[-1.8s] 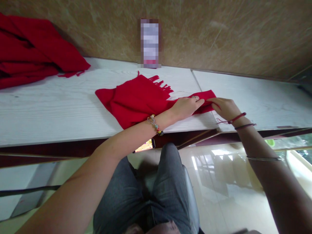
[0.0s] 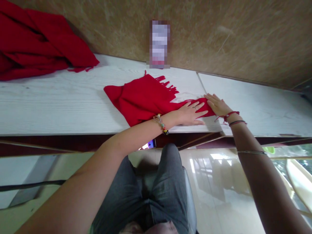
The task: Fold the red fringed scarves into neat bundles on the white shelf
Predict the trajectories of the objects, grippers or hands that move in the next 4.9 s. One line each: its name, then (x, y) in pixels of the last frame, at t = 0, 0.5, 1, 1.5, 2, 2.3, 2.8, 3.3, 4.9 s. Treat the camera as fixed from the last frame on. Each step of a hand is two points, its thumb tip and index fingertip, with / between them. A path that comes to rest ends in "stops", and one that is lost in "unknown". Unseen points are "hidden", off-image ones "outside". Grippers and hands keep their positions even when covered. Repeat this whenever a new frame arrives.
red fringed scarf: (158, 104) (161, 104) (160, 103) (161, 103) (160, 100) (164, 102) (160, 105) (160, 104) (149, 100)
left hand: (204, 124)/(207, 112) (204, 124)/(207, 112) (203, 124)/(207, 112) (203, 124)/(207, 111) (191, 99)/(191, 100) (143, 71)/(145, 72) (131, 79)/(132, 82) (121, 94)/(122, 88) (106, 82)/(109, 72)
right hand: (208, 101)/(204, 95) (213, 96)/(215, 87) (219, 92)/(225, 86) (213, 100)/(210, 94) (205, 104)/(201, 98) (205, 100)/(202, 94) (163, 97)/(158, 91) (166, 98)/(162, 90) (196, 109)/(194, 100)

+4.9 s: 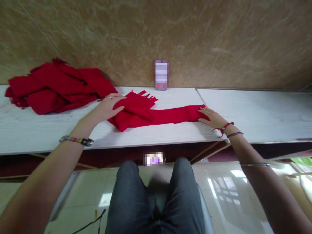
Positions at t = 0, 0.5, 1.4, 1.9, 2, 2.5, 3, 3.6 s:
red fringed scarf: (156, 116) (153, 115) (158, 114) (148, 114) (144, 120) (144, 120) (145, 119) (146, 116)
left hand: (123, 106)/(125, 99) (121, 106)/(124, 100) (117, 116)/(119, 111) (77, 123)/(84, 119) (68, 122)/(76, 120) (104, 116)/(103, 110) unknown
right hand: (199, 120)/(196, 112) (198, 120)/(196, 111) (215, 112)/(210, 109) (203, 120)/(201, 111) (206, 120)/(204, 111) (179, 119)/(177, 109) (176, 115)/(174, 109) (174, 113)/(170, 106)

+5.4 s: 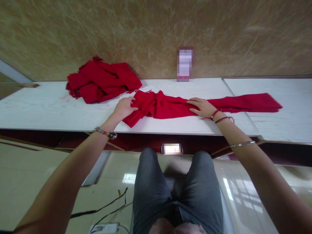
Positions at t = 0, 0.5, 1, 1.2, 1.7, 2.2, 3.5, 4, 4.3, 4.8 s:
red fringed scarf: (173, 107) (162, 107) (158, 110) (154, 109) (154, 109) (154, 108) (152, 115) (154, 108) stops
left hand: (138, 109)/(136, 100) (103, 97)/(98, 95) (82, 104)/(75, 100) (102, 100)/(90, 85) (150, 100)/(151, 96) (147, 100)/(148, 98) (143, 119)/(150, 114) (145, 108)/(154, 102) (150, 106)/(161, 100) (154, 113)/(161, 107)
right hand: (189, 109)/(185, 102) (189, 110)/(185, 102) (189, 109)/(187, 100) (190, 109)/(187, 100) (194, 105)/(191, 97) (197, 104)/(193, 95) (207, 113)/(198, 112) (205, 111)/(198, 106) (209, 107)/(201, 104) (209, 110)/(200, 107)

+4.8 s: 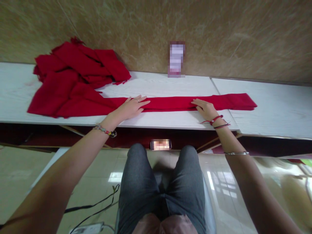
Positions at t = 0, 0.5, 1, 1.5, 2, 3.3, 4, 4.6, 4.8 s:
red fringed scarf: (143, 104) (143, 106) (142, 104) (142, 103) (141, 103) (139, 103) stops
left hand: (142, 107)/(150, 102) (144, 111)/(150, 106) (147, 107)/(155, 101) (157, 107)/(164, 104) (157, 107)/(163, 104) (154, 103)/(160, 106) (156, 108)/(164, 105) (151, 105)/(160, 100) (151, 104)/(159, 100)
right hand: (197, 106)/(189, 103) (196, 109)/(188, 106) (200, 106)/(194, 106) (200, 106)/(196, 105) (198, 106)/(194, 108) (203, 103)/(198, 103) (202, 107)/(199, 107) (201, 107)/(197, 107) (203, 105)/(200, 104)

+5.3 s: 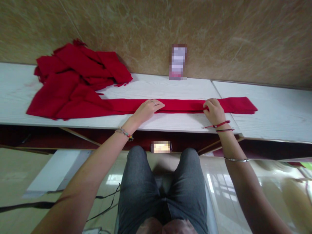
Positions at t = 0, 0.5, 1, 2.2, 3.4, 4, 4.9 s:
red fringed scarf: (140, 105) (138, 106) (136, 106) stops
left hand: (155, 107)/(164, 106) (153, 108)/(167, 107) (156, 112)/(163, 107) (178, 114)/(181, 109) (178, 115)/(184, 111) (176, 114)/(182, 109) unknown
right hand: (206, 109)/(202, 109) (207, 110)/(197, 102) (204, 112)/(195, 105) (200, 111)/(194, 112) (206, 114)/(195, 110) (188, 111)/(184, 104) (221, 104)/(218, 99)

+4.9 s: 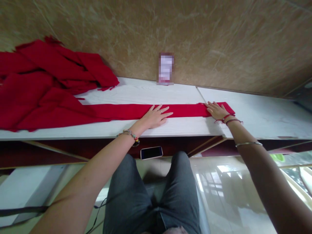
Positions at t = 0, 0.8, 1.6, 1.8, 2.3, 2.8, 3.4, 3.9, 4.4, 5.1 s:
red fringed scarf: (122, 112) (122, 111) (128, 111) (128, 112) (127, 112) (126, 112) (124, 112) (119, 112) stops
right hand: (206, 109)/(203, 104) (174, 112)/(170, 105) (172, 115)/(167, 114) (173, 114)/(169, 114) (175, 113)/(173, 115) (179, 114)/(173, 116) (175, 114)/(170, 108) (169, 114)/(164, 108) (195, 109)/(193, 104) unknown

